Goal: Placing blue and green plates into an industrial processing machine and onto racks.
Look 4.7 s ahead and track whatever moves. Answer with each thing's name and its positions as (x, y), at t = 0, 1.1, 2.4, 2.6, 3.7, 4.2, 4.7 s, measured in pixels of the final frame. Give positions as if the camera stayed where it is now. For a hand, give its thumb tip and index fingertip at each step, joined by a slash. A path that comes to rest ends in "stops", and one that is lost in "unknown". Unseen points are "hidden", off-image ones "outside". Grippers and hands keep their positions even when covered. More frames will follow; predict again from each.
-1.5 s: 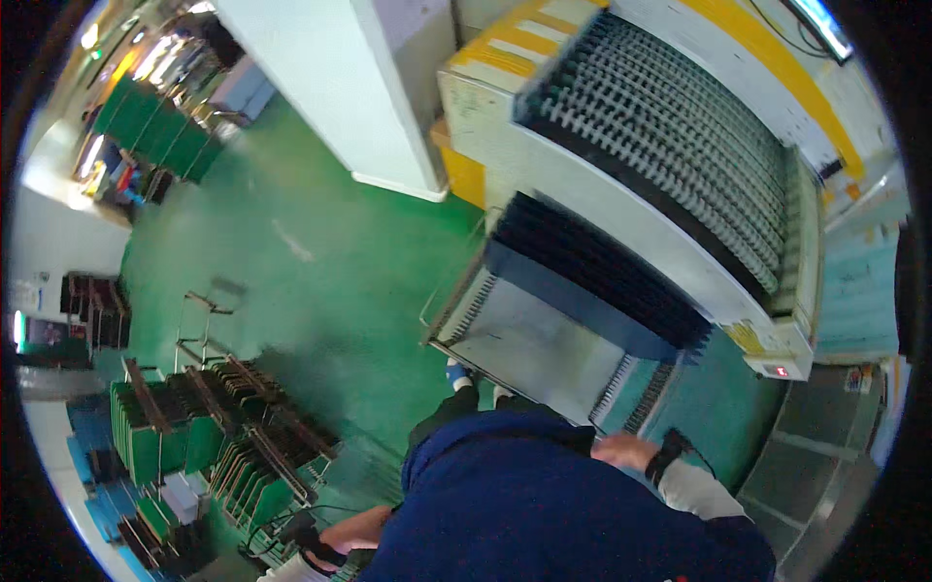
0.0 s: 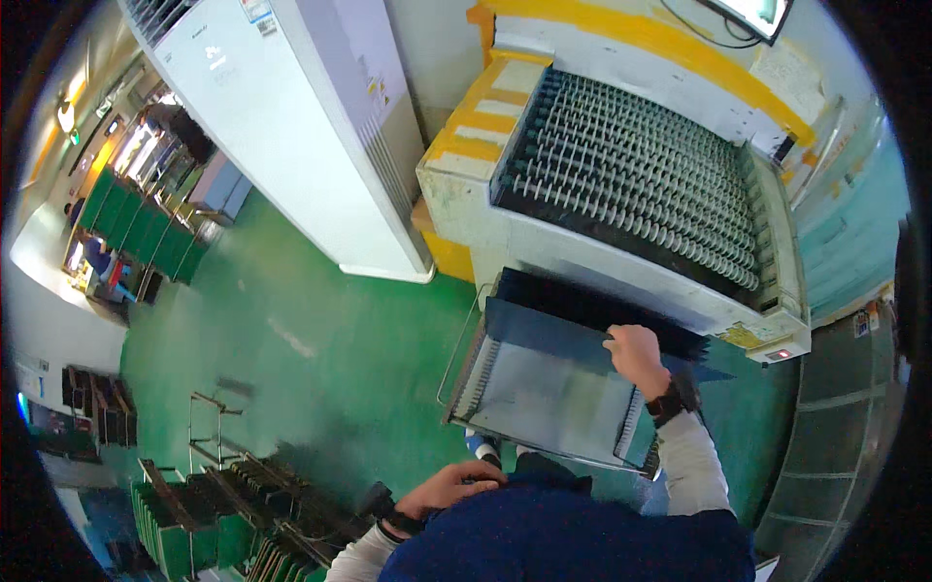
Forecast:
blue plate: (585, 343) (658, 170) (647, 140) (644, 121) stops
blue plate: hidden (584, 344) (584, 344) (584, 344) (577, 340) (573, 341) (664, 272)
left hand: (493, 486)/(503, 480) (504, 467)/(502, 466) (466, 498)/(458, 504) (460, 481)/(457, 491) (312, 466)/(321, 465) (460, 481)/(457, 479) (426, 545)/(438, 548)
right hand: (609, 343)/(617, 345) (691, 210)/(689, 208) (657, 178)/(661, 166) (647, 186)/(644, 174) (603, 325)/(607, 310) (609, 343)/(612, 332) (721, 322)/(716, 316)

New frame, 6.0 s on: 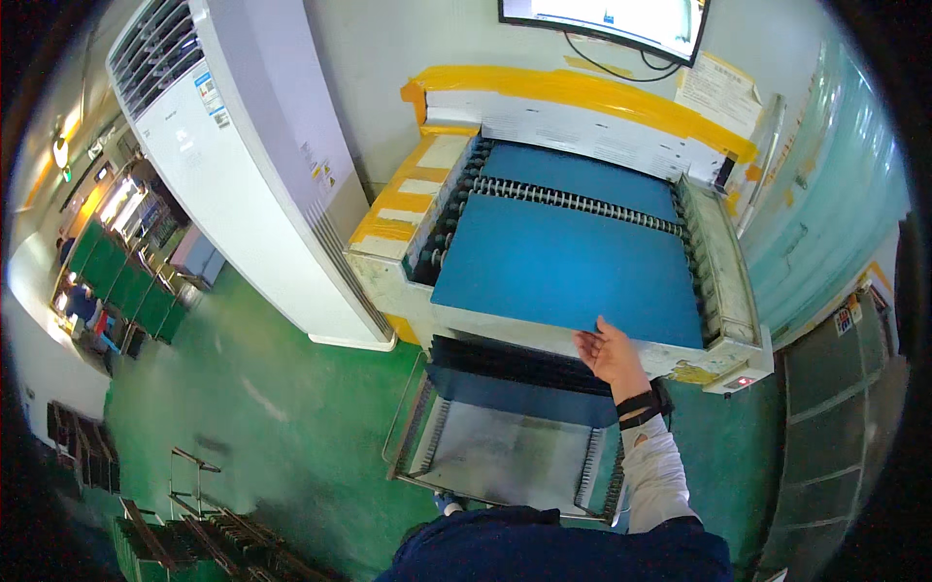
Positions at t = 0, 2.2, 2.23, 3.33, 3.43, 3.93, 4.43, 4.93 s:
blue plate: (568, 268) (522, 243) stops
blue plate: (521, 396) (509, 399) (511, 399) (509, 365) (512, 376) (515, 384) stops
left hand: (393, 570)/(399, 568) (365, 497)/(362, 497) (350, 484)/(349, 487) (296, 301)/(304, 302) (334, 359)/(340, 353) (297, 570)/(299, 555) outside outside
right hand: (602, 320)/(591, 326) (537, 392)/(543, 387) (541, 390)/(547, 384) (574, 371)/(578, 364) (561, 371)/(564, 359) (555, 378)/(561, 367) stops

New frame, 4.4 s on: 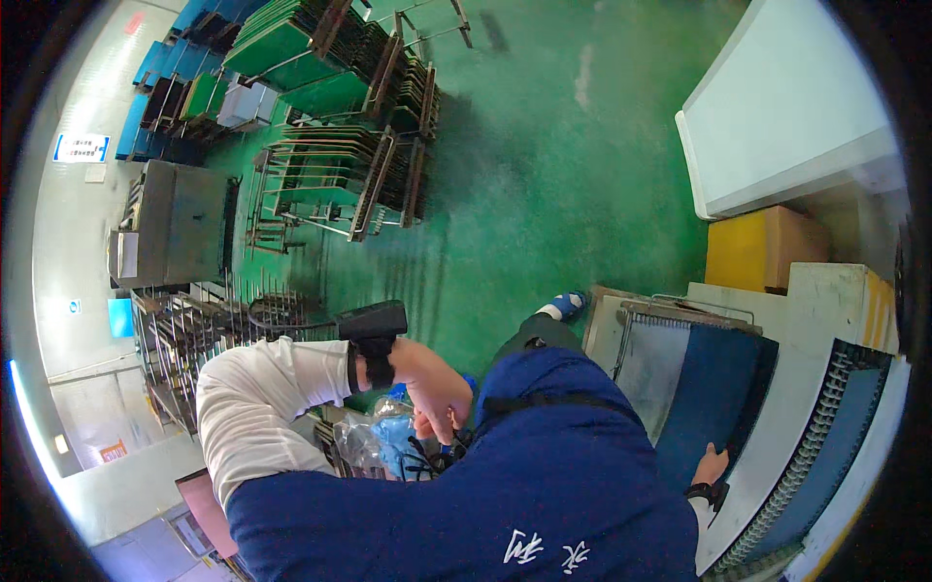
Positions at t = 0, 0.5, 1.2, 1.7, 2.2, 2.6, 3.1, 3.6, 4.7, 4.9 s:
blue plate: (708, 407) (703, 411) (707, 420) (732, 461) (747, 517) (752, 459) (758, 464) (779, 454) (813, 450) (813, 450)
left hand: (448, 447)/(430, 435) (457, 436)/(453, 433) (595, 247)/(588, 251) (722, 106)/(735, 120) (599, 333)/(600, 330) (573, 341)/(575, 340) (575, 308)/(573, 306) (559, 284)/(557, 283) (550, 255)/(548, 258) (543, 264)/(545, 265)
right hand: (712, 444)/(721, 448) (710, 446)/(720, 450) (718, 462)/(729, 466) (734, 528)/(742, 533) (704, 577)/(709, 570) (691, 528)/(698, 524) (717, 509)/(715, 508) (748, 489)/(747, 479) (716, 506)/(707, 494) (709, 561)/(702, 551)

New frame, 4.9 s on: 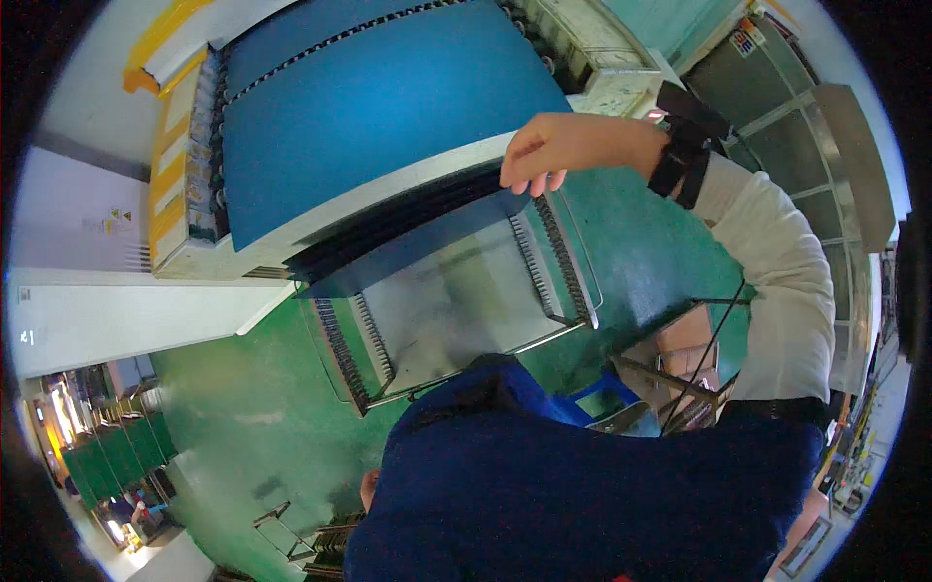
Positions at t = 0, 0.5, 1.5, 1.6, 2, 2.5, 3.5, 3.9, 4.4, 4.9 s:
blue plate: (415, 247) (415, 247) (415, 247) (415, 247) (415, 247) (415, 247) (390, 272) (384, 268) (383, 277) (358, 204)
left hand: (383, 476)/(383, 475) (378, 469)/(378, 468) (343, 441)/(347, 438) (342, 446)/(347, 442) (353, 427)/(357, 423) (376, 388)/(378, 384) (432, 460)/(442, 463) (450, 450)/(449, 452) (419, 429)/(421, 430) (414, 412)/(417, 415)
right hand: (513, 180)/(515, 190) (628, 465)/(611, 483) (339, 392)/(346, 367) (225, 287)/(245, 276) unknown

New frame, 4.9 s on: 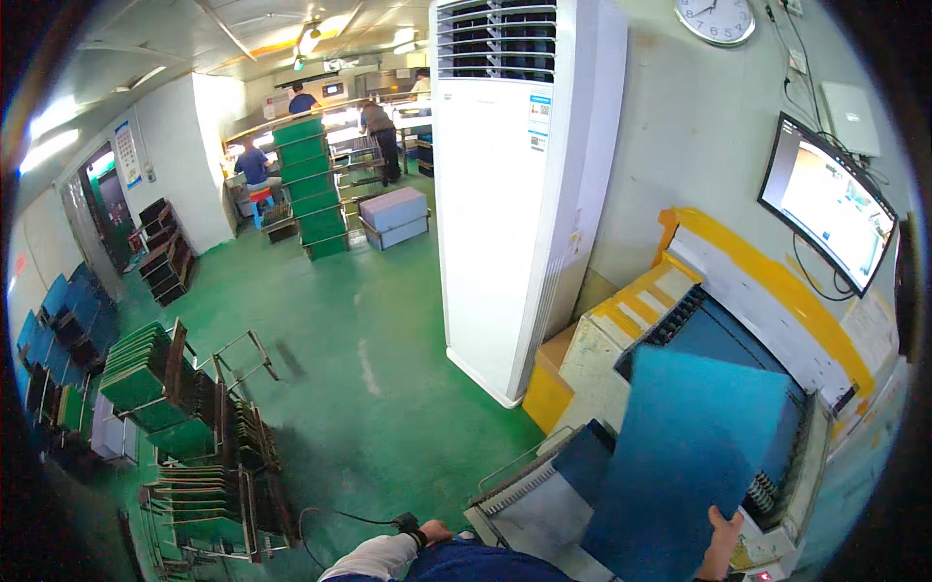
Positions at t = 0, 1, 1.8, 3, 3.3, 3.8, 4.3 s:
blue plate: (684, 463) (702, 449) (648, 454) (615, 431) stops
right hand: (715, 508)/(723, 499) (691, 514)/(686, 512) (682, 507)/(676, 504) (694, 489)/(688, 493) (694, 485)/(689, 490) (699, 480)/(691, 483) (704, 474)/(700, 474)

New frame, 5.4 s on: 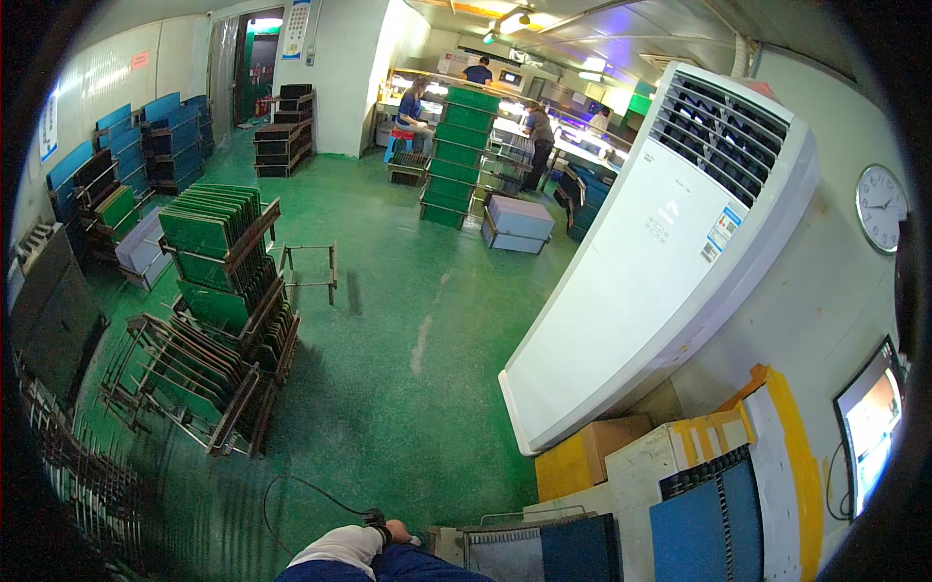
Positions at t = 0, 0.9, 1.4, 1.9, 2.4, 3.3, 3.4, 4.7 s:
blue plate: (690, 538) (690, 538) (690, 538) (707, 551) (735, 553) (730, 559) (729, 559) (720, 542)
left hand: (412, 542)/(403, 536) (411, 542)/(399, 538) (413, 540)/(403, 539) (406, 546)/(394, 541) (385, 529)/(378, 524) (381, 535)/(377, 529) (383, 537)/(378, 531) (411, 550)/(396, 547)

